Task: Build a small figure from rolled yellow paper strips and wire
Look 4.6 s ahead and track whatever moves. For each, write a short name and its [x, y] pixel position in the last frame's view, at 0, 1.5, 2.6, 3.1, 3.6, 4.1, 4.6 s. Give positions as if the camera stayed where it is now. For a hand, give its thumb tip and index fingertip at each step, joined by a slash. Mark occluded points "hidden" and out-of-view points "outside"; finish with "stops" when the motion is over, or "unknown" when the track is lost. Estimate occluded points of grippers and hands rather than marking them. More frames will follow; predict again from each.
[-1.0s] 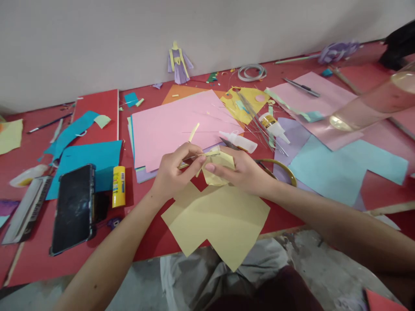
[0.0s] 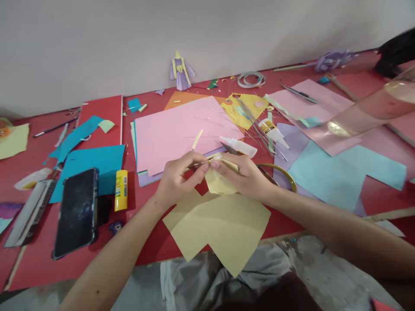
small yellow paper piece: [220, 180] [219, 180] [219, 181] [219, 181] [221, 178] [231, 151] hidden
left hand: [207, 166]/[209, 167] [207, 166]/[207, 169] [206, 167]/[208, 170] [206, 165]/[206, 171] [209, 169]/[209, 164] [205, 166]/[208, 166] [216, 179]/[216, 180]
right hand: [211, 162]/[222, 175] [211, 162]/[222, 175] [212, 163]/[229, 175] [213, 161]/[230, 174] [220, 153]/[229, 170] [225, 137]/[234, 143] [211, 158]/[210, 168]

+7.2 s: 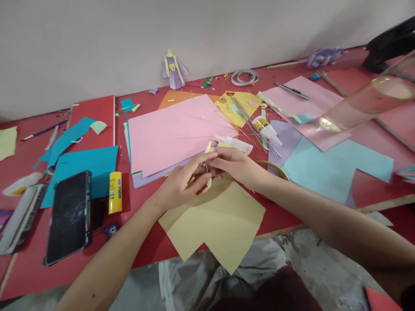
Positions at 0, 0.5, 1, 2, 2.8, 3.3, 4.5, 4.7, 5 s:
wire figure with rolled yellow paper limbs: [206, 168] [206, 169] [207, 168] [206, 163] [206, 162] [205, 161] [205, 176] [205, 177] [203, 174]
left hand: [210, 177]/[216, 155] [211, 176]/[219, 155] [210, 177]/[220, 156] [206, 177]/[217, 165] [207, 177]/[218, 164] [206, 178]/[218, 165] [211, 179]/[226, 167] [211, 179]/[226, 168] [210, 178]/[222, 158]
right hand: [205, 160]/[208, 168] [206, 163]/[208, 169] [207, 165]/[210, 170] [207, 168]/[208, 171] [208, 168]/[212, 172] [209, 169]/[213, 172] [201, 173]/[203, 178] [201, 171]/[207, 177] [200, 170]/[200, 174]

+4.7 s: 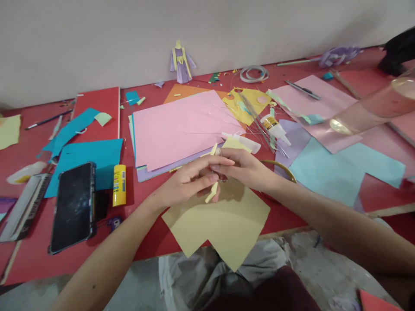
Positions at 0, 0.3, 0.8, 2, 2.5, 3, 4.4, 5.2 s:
wire figure with rolled yellow paper limbs: [213, 174] [211, 170] [208, 166] [208, 161] [210, 164] [211, 162] stops
left hand: [219, 176]/[235, 165] [218, 175]/[231, 155] [218, 178]/[228, 150] [216, 177]/[228, 151] [215, 179]/[229, 157] [211, 181]/[228, 162] [211, 183]/[221, 177] [212, 183]/[222, 171]
right hand: [209, 168]/[215, 174] [208, 166]/[207, 170] [209, 164]/[208, 163] [208, 166]/[213, 164] [207, 170]/[213, 166] [207, 173]/[216, 172] [214, 174]/[217, 174] [217, 174]/[225, 172]

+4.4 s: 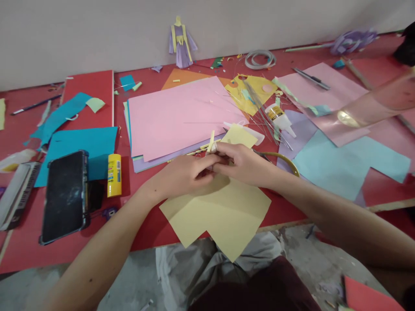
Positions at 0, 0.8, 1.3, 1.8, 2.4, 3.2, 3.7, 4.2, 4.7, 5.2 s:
wire figure with rolled yellow paper limbs: [210, 150] [210, 151] [210, 151] [211, 151] [211, 152] [212, 152] [213, 152] [214, 164] [218, 144] [213, 145]
left hand: [210, 174]/[221, 168] [212, 174]/[222, 163] [213, 174]/[221, 164] [212, 174]/[222, 162] [214, 174]/[223, 161] [215, 173]/[224, 160] [213, 172]/[219, 163] [213, 173]/[226, 166] [212, 164]/[227, 130] [211, 149]/[207, 132]
right hand: [215, 165]/[217, 165] [217, 165]/[227, 163] [218, 166]/[226, 164] [219, 166]/[226, 163] [218, 167]/[221, 164] [219, 167]/[220, 164] [220, 167]/[222, 164] [221, 170]/[213, 168] [212, 162]/[217, 165] [213, 150]/[212, 149]

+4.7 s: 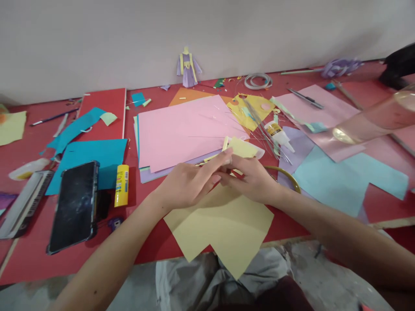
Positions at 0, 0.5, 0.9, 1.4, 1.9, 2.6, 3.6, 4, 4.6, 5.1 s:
wire figure with rolled yellow paper limbs: [222, 159] [217, 159] [214, 161] [214, 161] [216, 159] [216, 158] [218, 160] [214, 158] stops
left hand: [217, 178]/[231, 148] [215, 164]/[212, 147] [220, 172]/[208, 174] [219, 166]/[211, 173] [219, 162]/[211, 175] [218, 161]/[210, 173] [223, 165]/[213, 175] [217, 158]/[212, 170] stops
right hand: [216, 175]/[221, 178] [218, 165]/[217, 163] [215, 164]/[217, 166] [217, 160]/[218, 162] [219, 160]/[219, 162] [222, 155]/[220, 163] [223, 155]/[222, 165] [220, 170]/[214, 159] stops

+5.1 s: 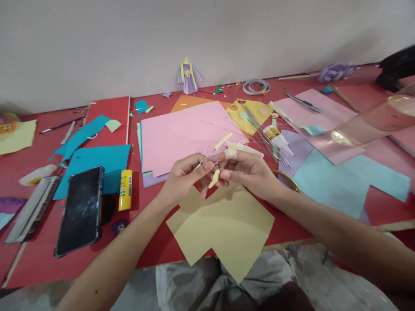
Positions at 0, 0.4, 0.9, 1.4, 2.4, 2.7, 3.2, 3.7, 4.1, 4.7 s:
wire figure with rolled yellow paper limbs: [213, 162] [216, 162] [210, 158] [183, 142] [194, 152] [197, 152] [197, 153] [197, 153] [207, 157] [208, 158]
rolled yellow paper tube: hidden hidden hidden [254, 129] [236, 151] [237, 151] [236, 153] [236, 152] [236, 164] [223, 161]
left hand: [214, 163]/[211, 173] [217, 170]/[213, 178] [211, 160]/[207, 171] [182, 139]/[185, 150] [194, 151]/[197, 161] [196, 153]/[198, 162] [196, 152]/[198, 162] [196, 154]/[200, 162] [206, 161]/[206, 168] [212, 173]/[218, 168]
right hand: [220, 174]/[212, 163] [220, 166]/[216, 164] [226, 157]/[217, 164] [263, 128]/[247, 131] [227, 151]/[226, 148] [228, 150]/[225, 148] [229, 151]/[222, 150] [227, 151]/[221, 149] [220, 163]/[210, 161] [224, 160]/[218, 163]

